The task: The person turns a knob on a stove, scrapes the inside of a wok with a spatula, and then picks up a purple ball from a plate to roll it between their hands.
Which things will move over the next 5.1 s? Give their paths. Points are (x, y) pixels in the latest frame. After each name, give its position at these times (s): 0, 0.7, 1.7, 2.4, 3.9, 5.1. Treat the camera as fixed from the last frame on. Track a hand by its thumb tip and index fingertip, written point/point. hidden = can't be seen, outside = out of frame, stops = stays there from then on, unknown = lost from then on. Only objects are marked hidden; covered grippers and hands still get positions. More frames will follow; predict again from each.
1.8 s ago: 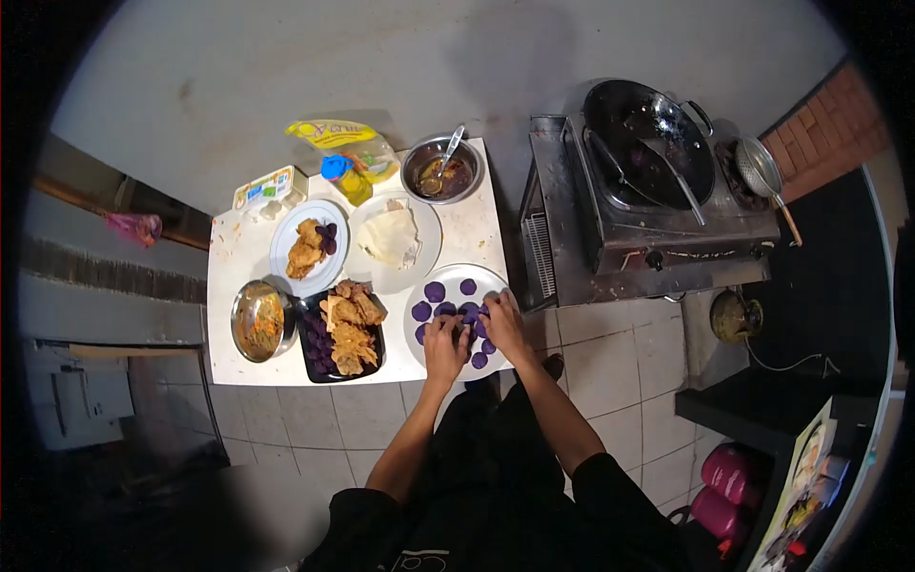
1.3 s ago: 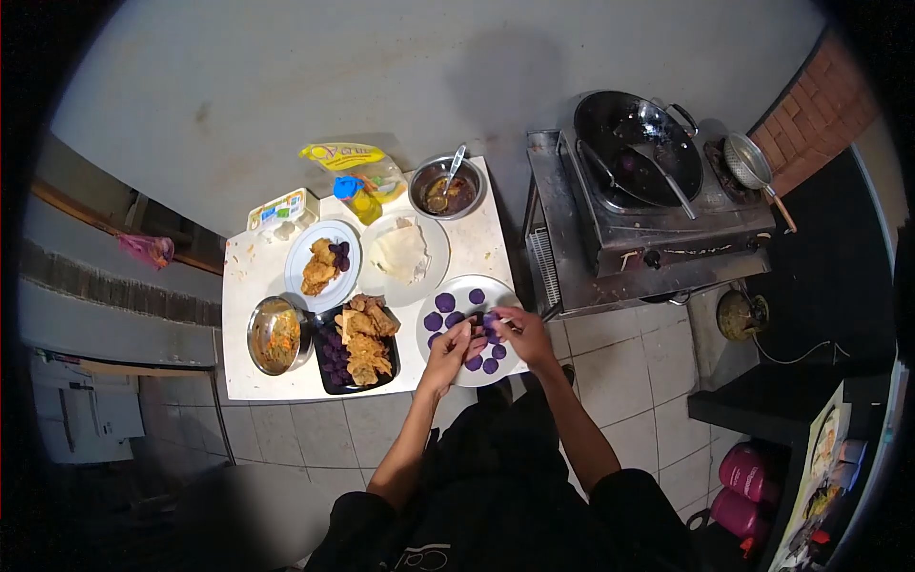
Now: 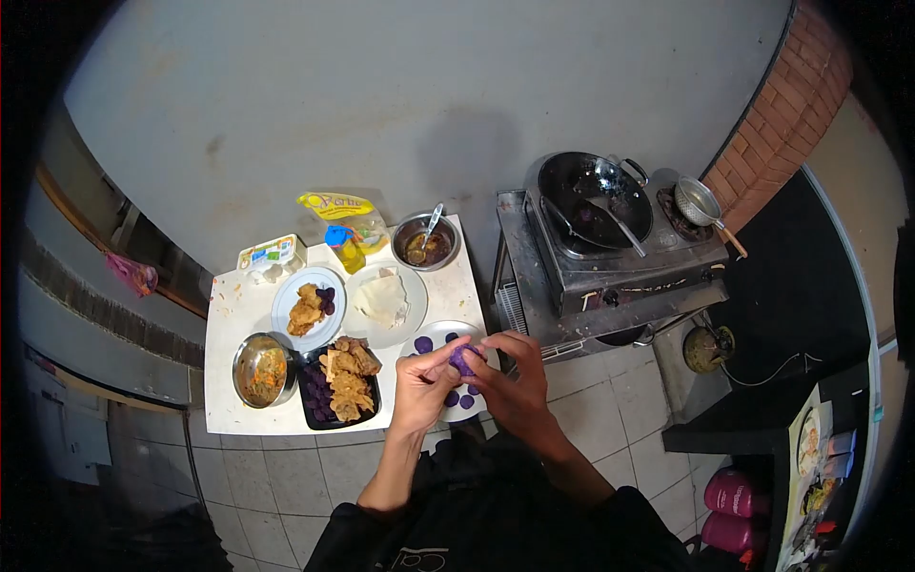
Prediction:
purple dough ball: (463, 359) (473, 351) (494, 375) (492, 379) (499, 381) (639, 364)
left hand: (459, 368)/(465, 337) (460, 352)/(474, 329) (479, 377)/(491, 352) (485, 389)/(490, 353) (478, 360)/(512, 362) (612, 338)/(625, 319)
right hand: (468, 380)/(465, 354) (476, 397)/(476, 368) (499, 406)/(498, 386) (502, 411)/(498, 394) (500, 399)/(506, 366) (652, 402)/(648, 362)

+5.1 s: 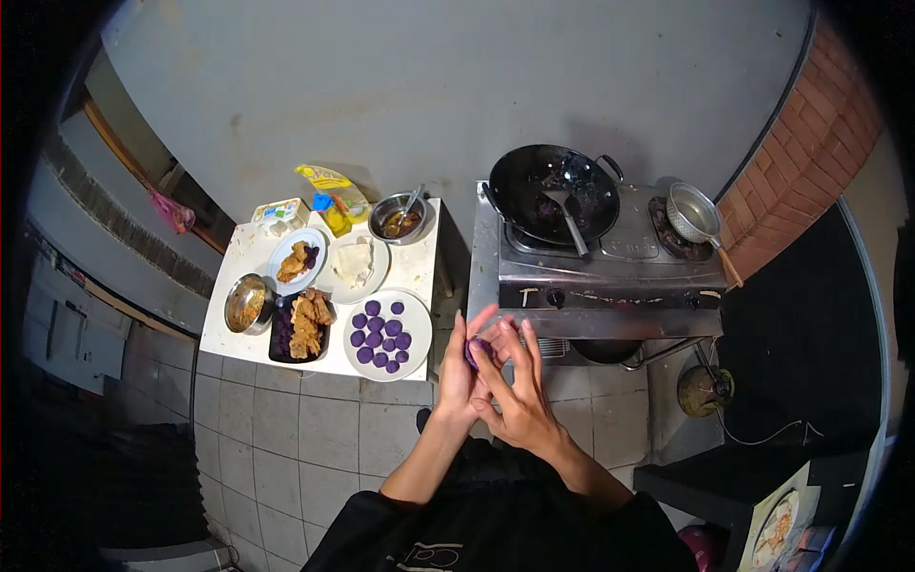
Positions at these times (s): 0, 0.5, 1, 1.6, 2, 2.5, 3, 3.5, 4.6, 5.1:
purple dough ball: (476, 352) (518, 356) (535, 351) (545, 353) (539, 355) (543, 359) (544, 358) (549, 359) (335, 374) (253, 372)
left hand: (454, 317)/(490, 305) (510, 323)/(529, 303) (516, 315)/(549, 300) (527, 314)/(571, 311) (522, 319)/(561, 317) (522, 322)/(565, 320) (516, 323)/(564, 325) (525, 322)/(571, 323) (319, 353)/(335, 326) (240, 355)/(263, 335)
right hand: (470, 396)/(472, 348) (514, 393)/(516, 352) (527, 388)/(528, 348) (539, 390)/(542, 351) (533, 396)/(538, 355) (539, 397)/(538, 361) (536, 400)/(539, 361) (548, 400)/(555, 359) (340, 401)/(331, 354) (256, 385)/(248, 358)

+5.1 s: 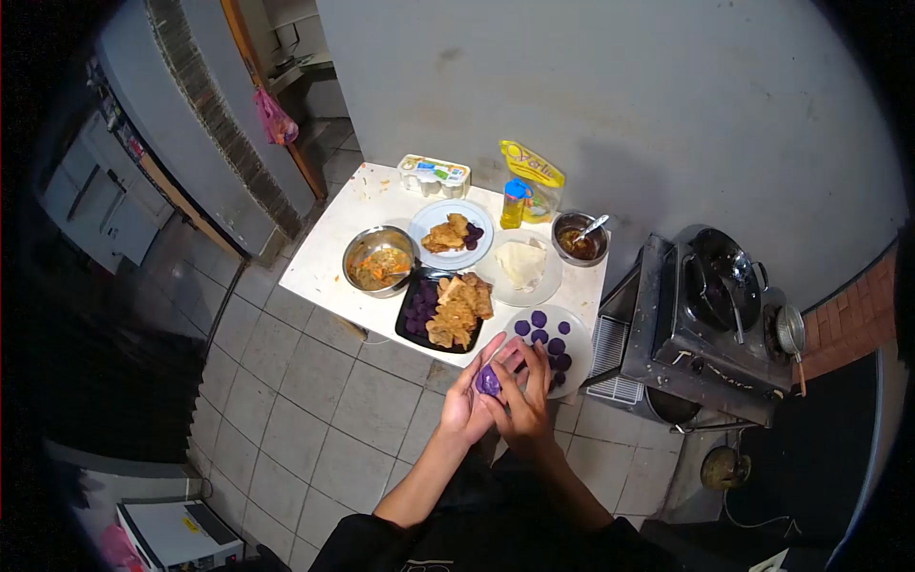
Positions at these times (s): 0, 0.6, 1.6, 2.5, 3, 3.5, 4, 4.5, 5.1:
purple dough ball: (489, 380) (410, 322) (400, 246) (395, 246) (380, 235) (384, 253) (389, 273) (408, 316) (487, 381)
left hand: (474, 355)/(502, 335) (404, 293)/(436, 298) (411, 222)/(439, 236) (408, 218)/(441, 240) (391, 208)/(426, 227) (404, 234)/(440, 258) (406, 243)/(443, 269) (408, 274)/(448, 300) (463, 304)/(505, 346)
right hand: (487, 397)/(496, 364) (406, 340)/(408, 309) (378, 267)/(390, 231) (363, 258)/(387, 228) (347, 255)/(374, 225) (343, 277)/(386, 254) (350, 291)/(394, 272) (390, 312)/(422, 309) (501, 397)/(500, 375)

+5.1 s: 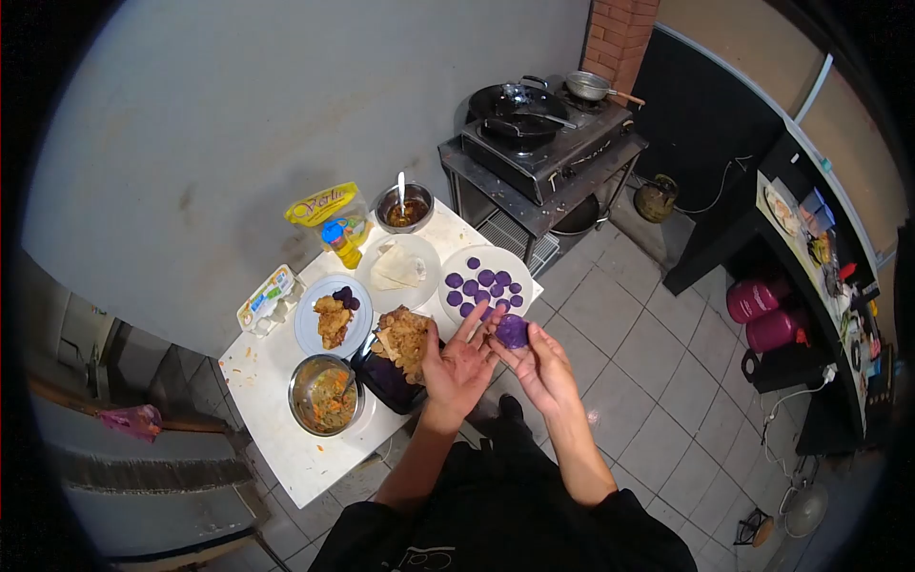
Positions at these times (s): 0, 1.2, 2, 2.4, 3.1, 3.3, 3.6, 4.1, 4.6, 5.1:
purple dough ball: (512, 332) (518, 314) (508, 317) (516, 320) (511, 324) (509, 323) (508, 323) (507, 324) (523, 324) (519, 312)
left hand: (431, 320)/(486, 302) (491, 292)/(521, 270) (474, 292)/(512, 263) (480, 295)/(517, 265) (476, 299)/(512, 269) (471, 298)/(509, 268) (467, 299)/(507, 266) (480, 297)/(503, 266) (494, 295)/(519, 265) (487, 304)/(508, 281)
right hand: (532, 325)/(511, 318) (533, 357)/(529, 302) (528, 361)/(520, 319) (541, 362)/(531, 322) (531, 360)/(518, 321) (527, 362)/(515, 323) (526, 362)/(515, 322) (538, 346)/(529, 313) (526, 329)/(522, 299) (529, 321)/(526, 289)

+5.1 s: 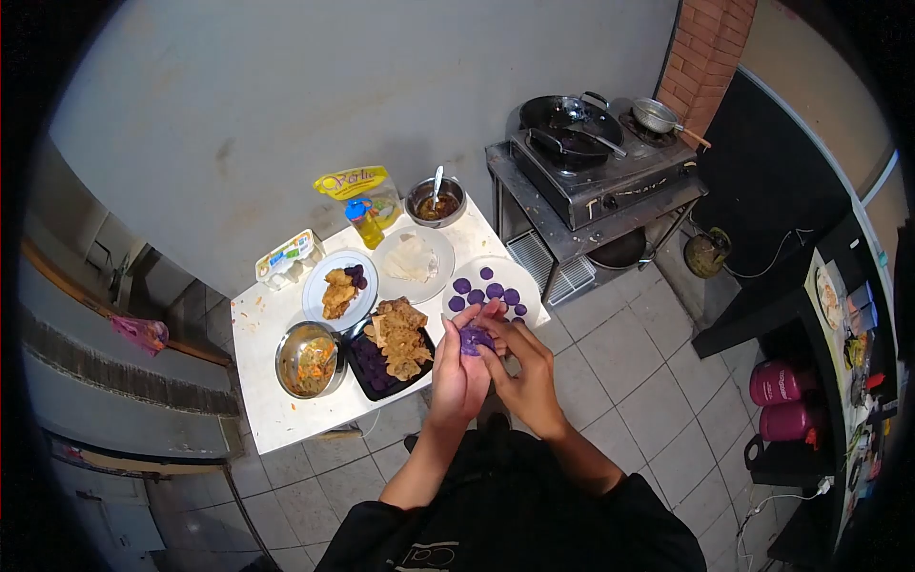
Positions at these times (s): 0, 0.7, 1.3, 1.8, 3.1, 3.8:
left hand: (443, 322)/(477, 304) (442, 320)/(480, 308) (440, 324)/(479, 309) (440, 322)/(477, 307) (453, 309)/(485, 309) (455, 312)/(499, 314)
right hand: (483, 353)/(485, 319) (480, 372)/(482, 320) (476, 383)/(480, 326) (469, 379)/(469, 329) (466, 388)/(477, 326) (474, 385)/(479, 324)

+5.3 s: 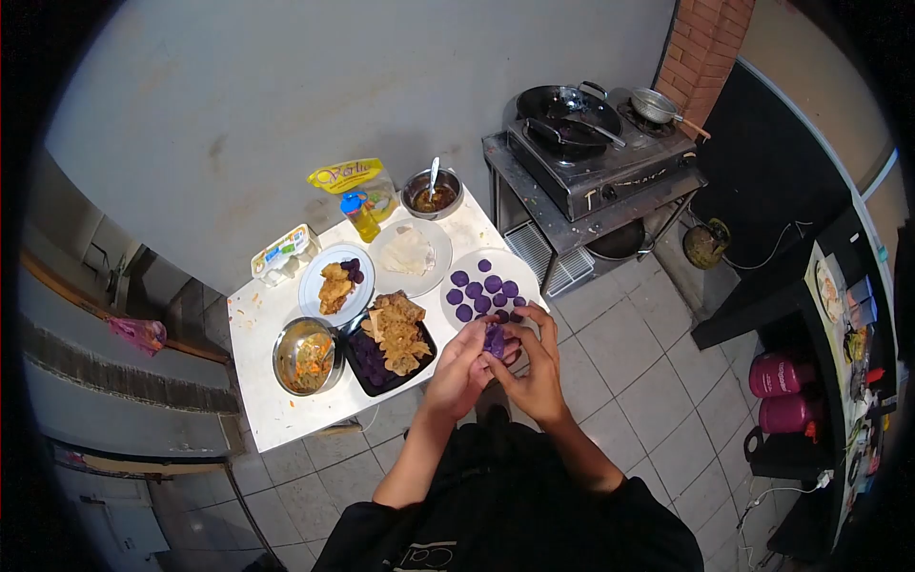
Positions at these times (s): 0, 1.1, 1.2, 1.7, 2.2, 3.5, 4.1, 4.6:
purple dough ball: (493, 342) (470, 341) (469, 342) (470, 344) (461, 345) (472, 350) (465, 350) (460, 351)
left hand: (475, 326)/(500, 319) (449, 312)/(485, 300) (448, 313)/(484, 304) (447, 318)/(481, 306) (431, 320)/(476, 308) (443, 312)/(485, 306) (439, 318)/(479, 308) (432, 317)/(477, 306)
right hand: (491, 359)/(503, 329) (475, 378)/(486, 320) (479, 377)/(494, 315) (464, 384)/(480, 321) (474, 380)/(487, 323) (473, 379)/(483, 323) unknown

